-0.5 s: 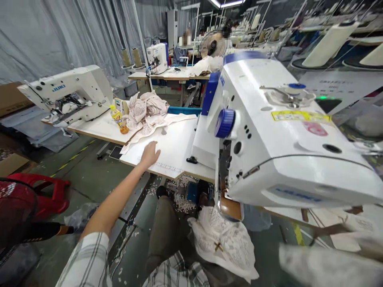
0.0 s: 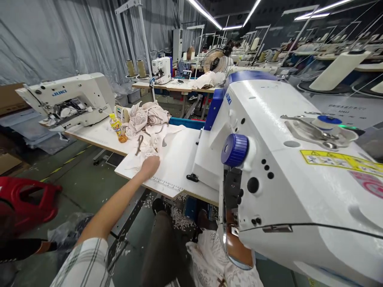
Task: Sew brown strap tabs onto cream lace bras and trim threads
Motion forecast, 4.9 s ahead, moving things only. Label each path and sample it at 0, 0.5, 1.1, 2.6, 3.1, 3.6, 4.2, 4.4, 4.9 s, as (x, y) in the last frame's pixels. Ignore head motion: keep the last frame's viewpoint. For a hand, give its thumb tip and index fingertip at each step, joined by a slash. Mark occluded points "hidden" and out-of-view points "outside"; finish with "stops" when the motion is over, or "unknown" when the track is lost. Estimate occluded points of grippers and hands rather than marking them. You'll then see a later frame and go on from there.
cream lace bra with brown straps: (150, 147) (167, 201) (161, 195) outside outside outside outside outside outside
left hand: (161, 163)/(159, 159) (165, 243)/(167, 246) (141, 253)/(152, 240) (136, 235)/(141, 230) (152, 249)/(151, 235) outside outside outside outside

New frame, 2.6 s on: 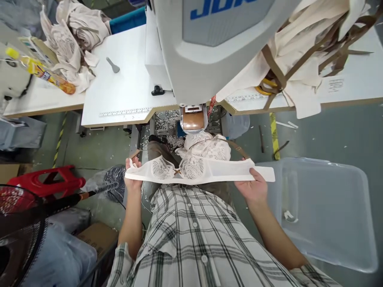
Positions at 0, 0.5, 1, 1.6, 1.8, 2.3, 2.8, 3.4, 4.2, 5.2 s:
cream lace bra with brown straps: (178, 170) (173, 172) (199, 165) (204, 166) (202, 166) (206, 162) (206, 161) (208, 162) (205, 162) (206, 165)
scissors with yellow and red handles: (265, 87) (265, 87) (265, 87) (265, 87) (265, 87) (265, 87) (262, 88) (258, 90) (253, 90) (242, 109)
left hand: (128, 163)/(130, 159) (136, 163)/(134, 156) (180, 176)/(189, 157) (191, 166)/(189, 170) (191, 165)/(190, 168) (187, 161)/(187, 164) (167, 155)/(166, 158) (176, 156)/(177, 158) (177, 157)/(176, 160) (176, 156)/(173, 157)
right hand: (250, 169)/(245, 161) (224, 184)/(222, 185) (189, 161)/(185, 163) (195, 167)/(194, 167) (196, 163)/(194, 159) (200, 155)/(197, 156) (274, 82)/(264, 81) (269, 82)/(264, 85) (257, 86)/(266, 76) (249, 108)/(247, 103)

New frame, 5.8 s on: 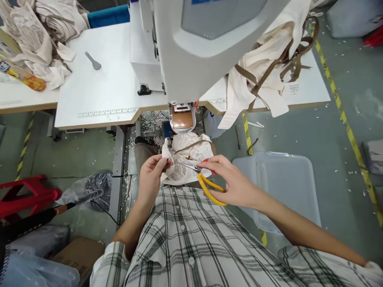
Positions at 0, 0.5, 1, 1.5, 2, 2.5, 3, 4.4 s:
cream lace bra with brown straps: (183, 166) (185, 164) (185, 162) (186, 163) (188, 161) (188, 159) (188, 159) (184, 162)
scissors with yellow and red handles: (205, 177) (194, 170) (195, 169) (196, 169) (195, 169) (192, 169) (192, 168) (227, 113)
left hand: (165, 158)/(166, 158) (169, 160)/(170, 158) (170, 159)/(170, 157) (170, 159)/(171, 158) (172, 162)/(173, 160) (170, 162)/(172, 161) (171, 160)/(172, 160) (148, 160)/(147, 168)
right hand: (205, 188)/(196, 166) (196, 181)/(187, 161) (196, 180)/(187, 160) (195, 180)/(186, 160) (188, 173)/(182, 157) (184, 173)/(179, 158) (182, 172)/(178, 157) (216, 116)/(220, 108)

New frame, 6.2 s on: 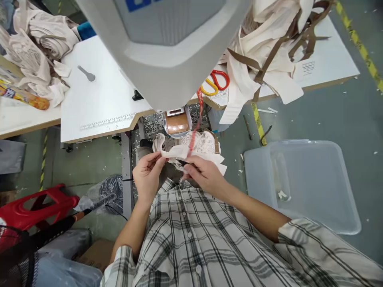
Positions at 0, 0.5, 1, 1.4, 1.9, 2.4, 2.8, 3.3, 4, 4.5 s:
cream lace bra with brown straps: (184, 153) (189, 153) (192, 151) (187, 154) (186, 152) (179, 157) (182, 159) (187, 170) (202, 157) (210, 155)
small thread snips on red cord: (180, 164) (176, 160) (177, 159) (230, 137) (180, 162) (204, 143) (214, 139) hidden hidden hidden
left hand: (163, 157)/(160, 153) (165, 158)/(161, 154) (167, 161)/(166, 157) (166, 165)/(163, 162) (171, 167)/(169, 162) (159, 162)/(157, 159) (157, 163)/(155, 160) (199, 190)/(209, 193) (188, 157)/(179, 171) (193, 155)/(182, 170)
right hand: (186, 165)/(187, 170) (170, 163)/(174, 171) (173, 161)/(180, 172) (217, 136)/(216, 146) (173, 163)/(175, 164) (194, 152)/(199, 155) (217, 144)/(217, 140) (219, 191)/(202, 178) (218, 79)/(223, 73) outside

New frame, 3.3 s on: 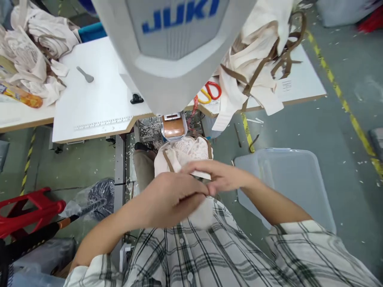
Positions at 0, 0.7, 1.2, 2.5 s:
cream lace bra with brown straps: (183, 171) (197, 160) (204, 158) (195, 144)
left hand: (194, 190)/(203, 193) (184, 160)/(175, 173) (189, 158)/(178, 172) (177, 140)/(178, 131)
right hand: (213, 191)/(197, 180) (212, 89)/(217, 85) outside (185, 110)/(188, 111)

